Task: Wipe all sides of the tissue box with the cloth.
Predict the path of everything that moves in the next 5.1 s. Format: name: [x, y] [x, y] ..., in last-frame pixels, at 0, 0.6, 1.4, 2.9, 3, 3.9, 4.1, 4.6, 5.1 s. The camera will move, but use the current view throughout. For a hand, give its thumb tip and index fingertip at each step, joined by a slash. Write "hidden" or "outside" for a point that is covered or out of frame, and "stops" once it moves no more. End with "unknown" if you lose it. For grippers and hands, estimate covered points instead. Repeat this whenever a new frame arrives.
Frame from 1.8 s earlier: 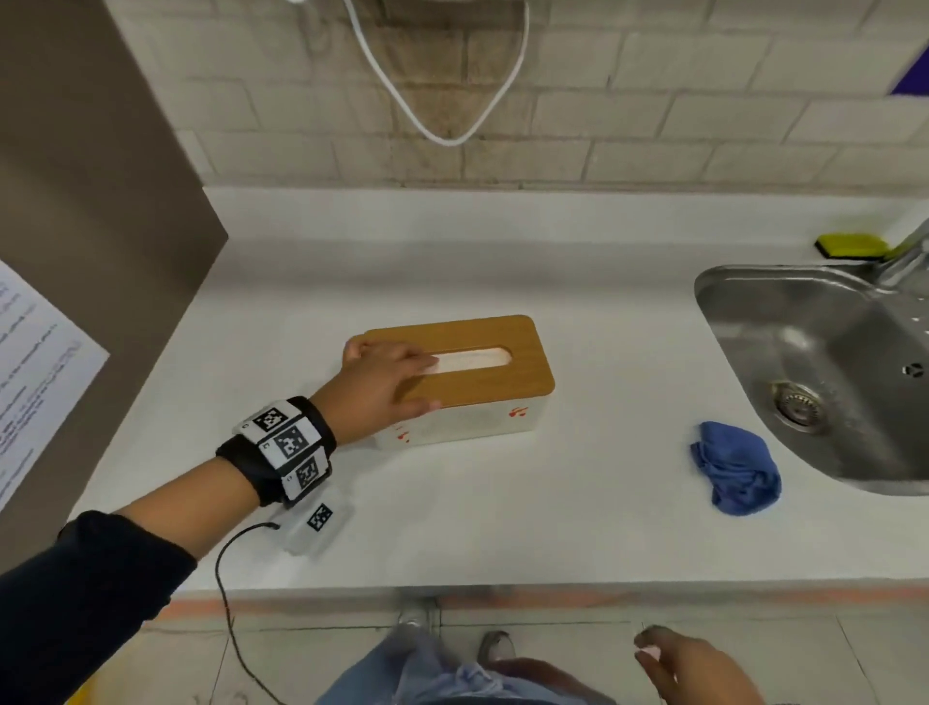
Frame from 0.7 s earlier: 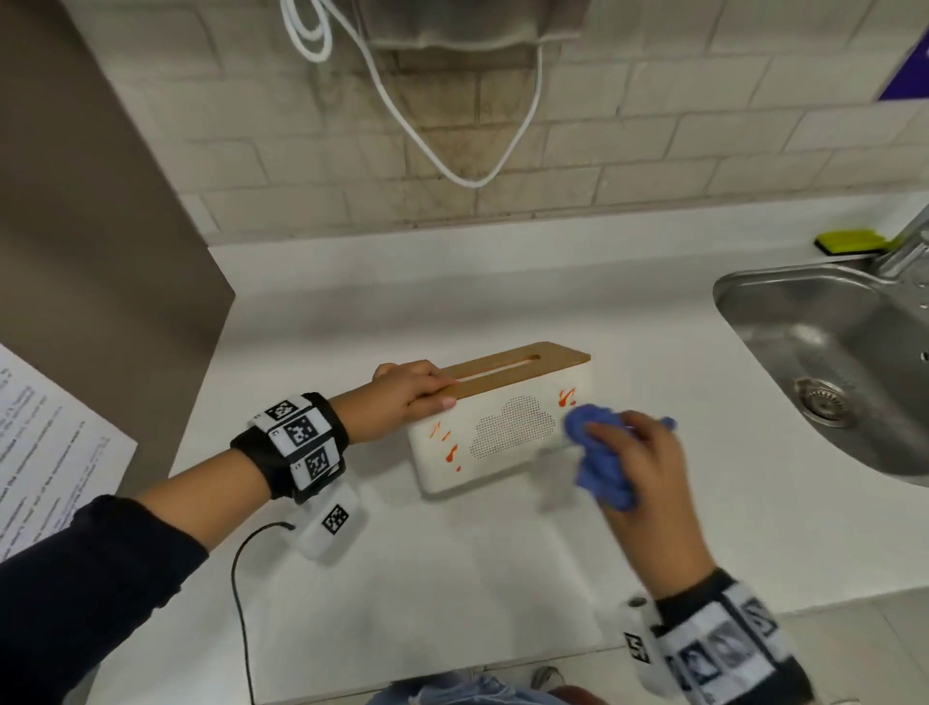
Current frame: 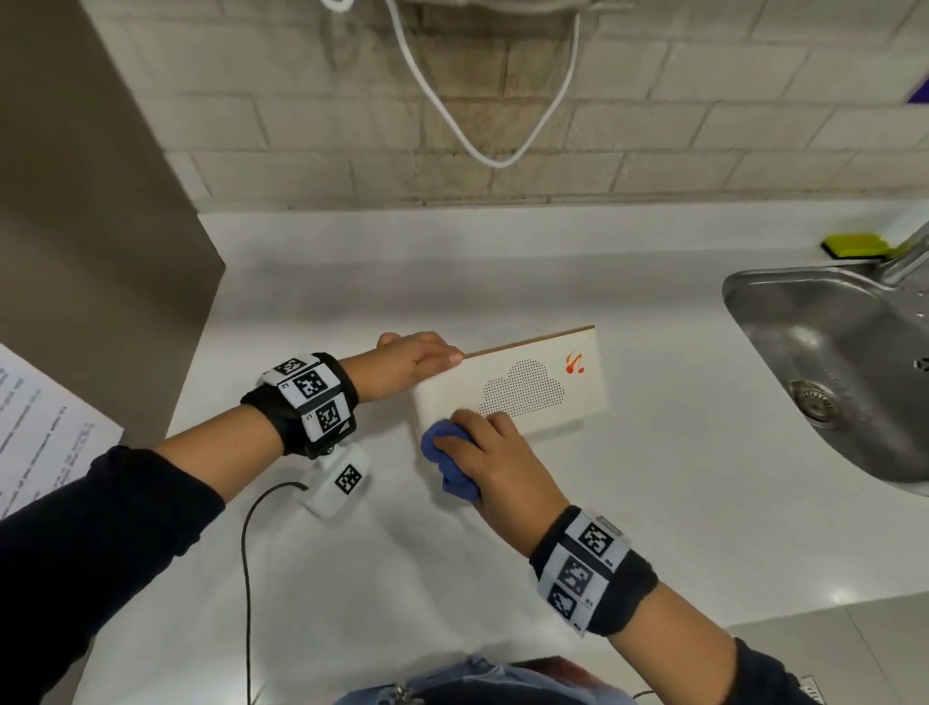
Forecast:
blue cloth: [449, 456] [518, 419] [466, 467] [662, 432] [669, 399] [511, 469] [476, 461] [472, 429] [524, 451]
left hand: [457, 355]/[470, 364] [459, 365]/[470, 373] [462, 368]/[473, 369] [508, 372]/[489, 368] [488, 362]/[483, 378] [465, 354]/[474, 367] [466, 357]/[475, 368] [473, 358]/[479, 358] [473, 363]/[493, 356]
right hand: [458, 471]/[438, 444] [522, 381]/[524, 360] [491, 487]/[459, 481] [657, 435]/[655, 409] [660, 396]/[683, 372] [510, 481]/[499, 474] [491, 462]/[492, 441] [473, 480]/[463, 447] [533, 477]/[523, 472]

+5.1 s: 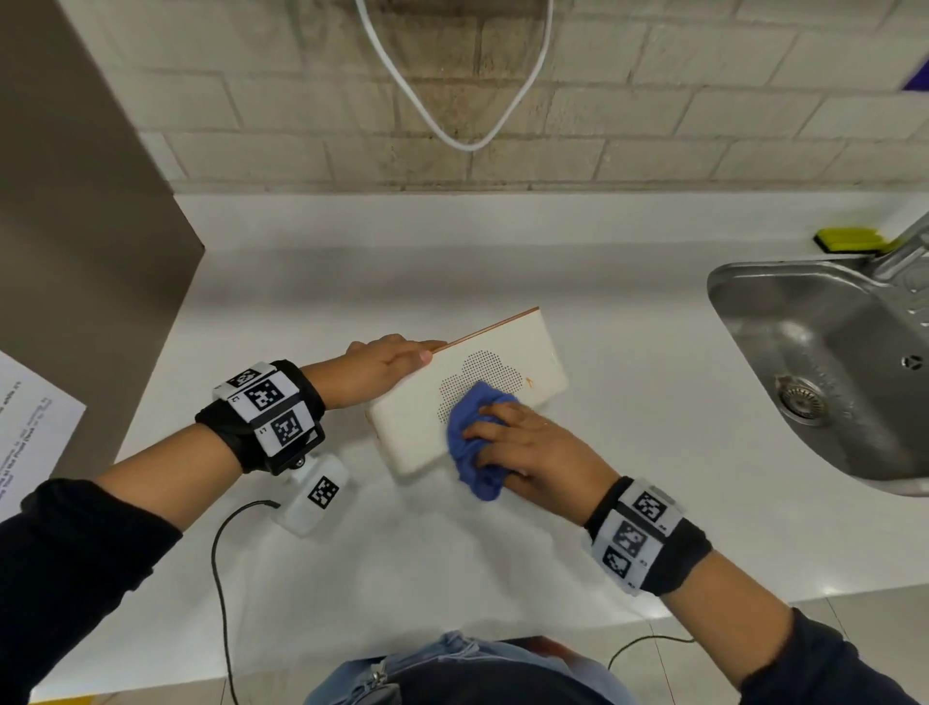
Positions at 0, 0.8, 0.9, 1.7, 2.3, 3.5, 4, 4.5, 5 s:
white tissue box with wooden lid: [466, 390] [473, 392] [474, 392] [422, 383] [455, 377] [400, 327] [401, 334] [421, 372] [408, 396]
blue cloth: [478, 436] [407, 448] [445, 422] [623, 379] [581, 363] [442, 378] [423, 319] [554, 343] [579, 351]
left hand: [430, 347]/[454, 341] [436, 354]/[458, 345] [432, 354]/[460, 340] [390, 416]/[424, 368] [434, 359]/[440, 339] [356, 271]/[387, 289] [366, 279]/[390, 295] [406, 343]/[414, 326] [364, 463]/[392, 416]
right hand: [486, 462]/[476, 457] [425, 481]/[404, 474] [461, 451]/[444, 443] [647, 379]/[649, 350] [581, 370]/[588, 342] [460, 373]/[420, 364] [437, 325]/[420, 292] [588, 310]/[583, 290] [600, 344]/[598, 336]

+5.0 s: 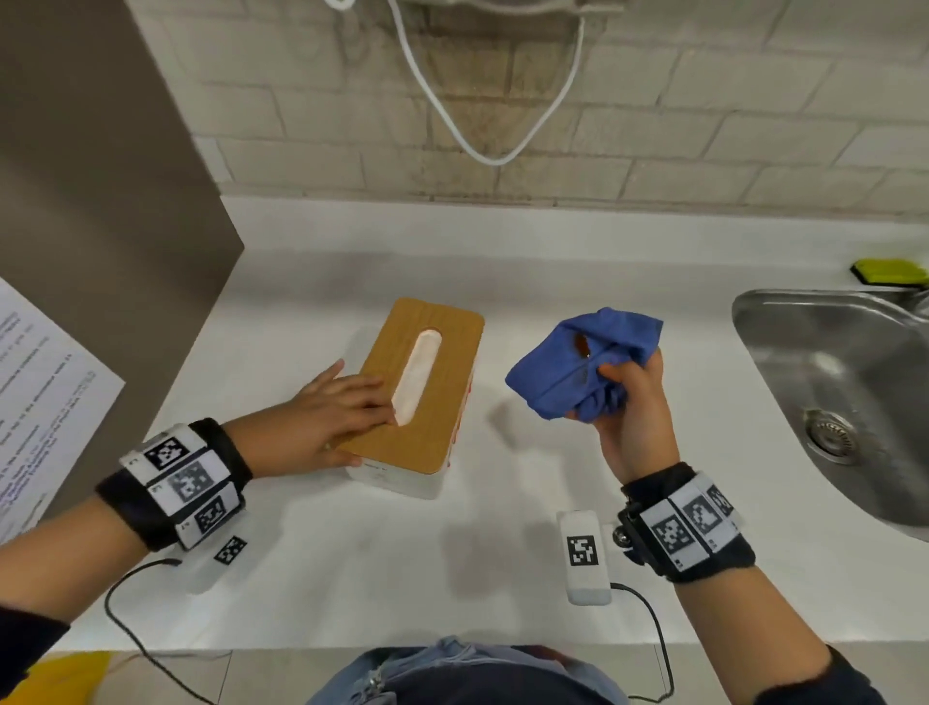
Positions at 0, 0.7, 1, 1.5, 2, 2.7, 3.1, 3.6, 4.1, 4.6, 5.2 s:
white tissue box with wooden lid: [417, 395] [401, 395] [426, 406] [434, 379] [434, 372] [436, 387] [444, 388] [428, 383] [440, 395] [434, 378] [439, 386]
blue cloth: [584, 362] [540, 375] [515, 360] [436, 341] [370, 434] [545, 387] [583, 428] [529, 494] [546, 357] [452, 360] [468, 402]
left hand: [370, 457]/[400, 413] [365, 433]/[359, 395] [365, 388]/[384, 378] [358, 351]/[381, 369] [346, 344]/[386, 357] [362, 356]/[395, 366] [366, 360]/[397, 368] [350, 360]/[376, 363] [365, 369]/[393, 372] [356, 362]/[379, 368] [369, 373]/[384, 373]
right hand: [605, 356]/[603, 348] [551, 361]/[563, 341] [515, 360]/[507, 335] [450, 352]/[439, 333] [381, 422]/[367, 431] [590, 343]/[567, 345] [645, 348]/[636, 343] [504, 481]/[541, 445] [551, 380]/[556, 328] [444, 389]/[433, 340] [479, 419]/[445, 425]

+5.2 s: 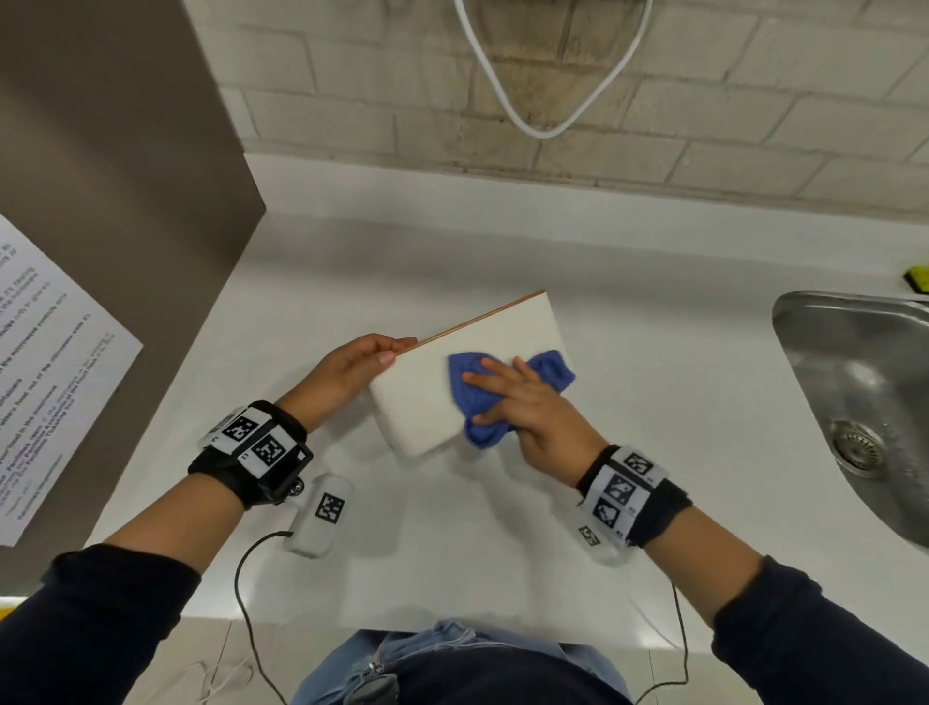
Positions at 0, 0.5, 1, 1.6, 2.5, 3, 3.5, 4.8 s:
white tissue box with wooden lid: [467, 374] [483, 391] [440, 365] [419, 354] [422, 331] [429, 328] [402, 349] [423, 386]
blue cloth: [496, 392] [619, 354] [619, 394] [609, 404] [438, 295] [507, 410] [431, 319] [600, 364]
left hand: [397, 356]/[411, 356] [421, 414]/[434, 377] [370, 380]/[399, 322] [503, 394]/[465, 362] [393, 261]/[425, 292] [386, 265]/[424, 279] [363, 315]/[386, 299] [378, 374]/[399, 341]
right hand: [507, 411]/[472, 415] [640, 341]/[639, 332] [641, 376]/[642, 362] [626, 386]/[621, 377] [437, 318]/[426, 293] [526, 384]/[495, 382] [450, 346]/[417, 298] [615, 358]/[586, 353]

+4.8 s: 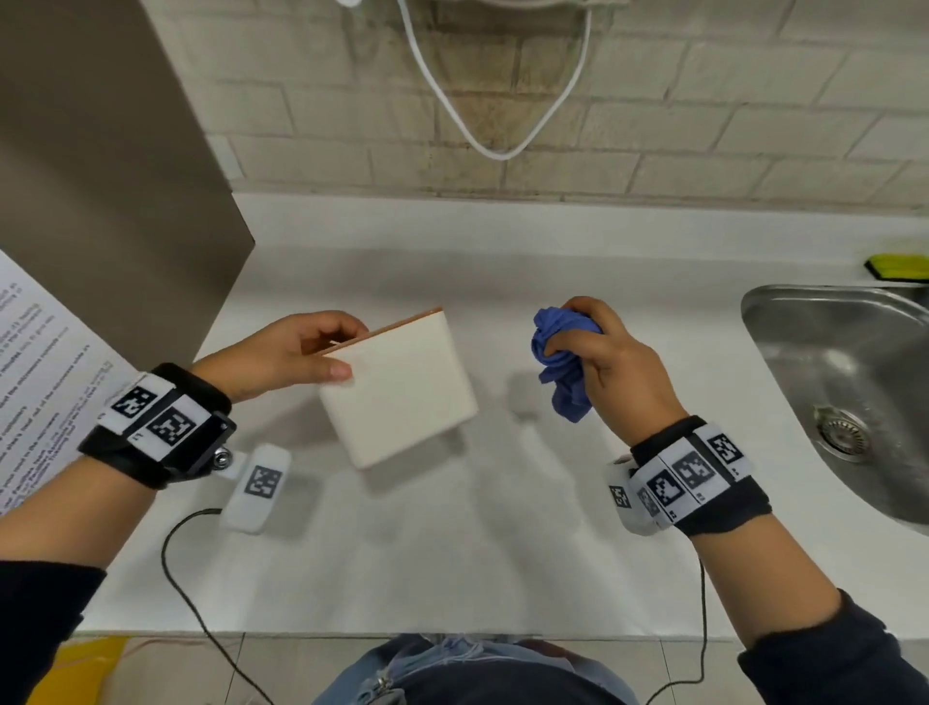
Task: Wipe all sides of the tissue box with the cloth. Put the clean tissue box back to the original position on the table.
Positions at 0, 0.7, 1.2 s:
white tissue box with wooden lid: [396, 387] [371, 386] [374, 386]
blue cloth: [563, 358] [525, 381] [685, 387]
left hand: [351, 375]/[374, 348] [326, 454]/[329, 388] [375, 439]/[333, 354]
right hand: [575, 351]/[550, 348] [521, 402]/[538, 354] [681, 394]/[712, 379]

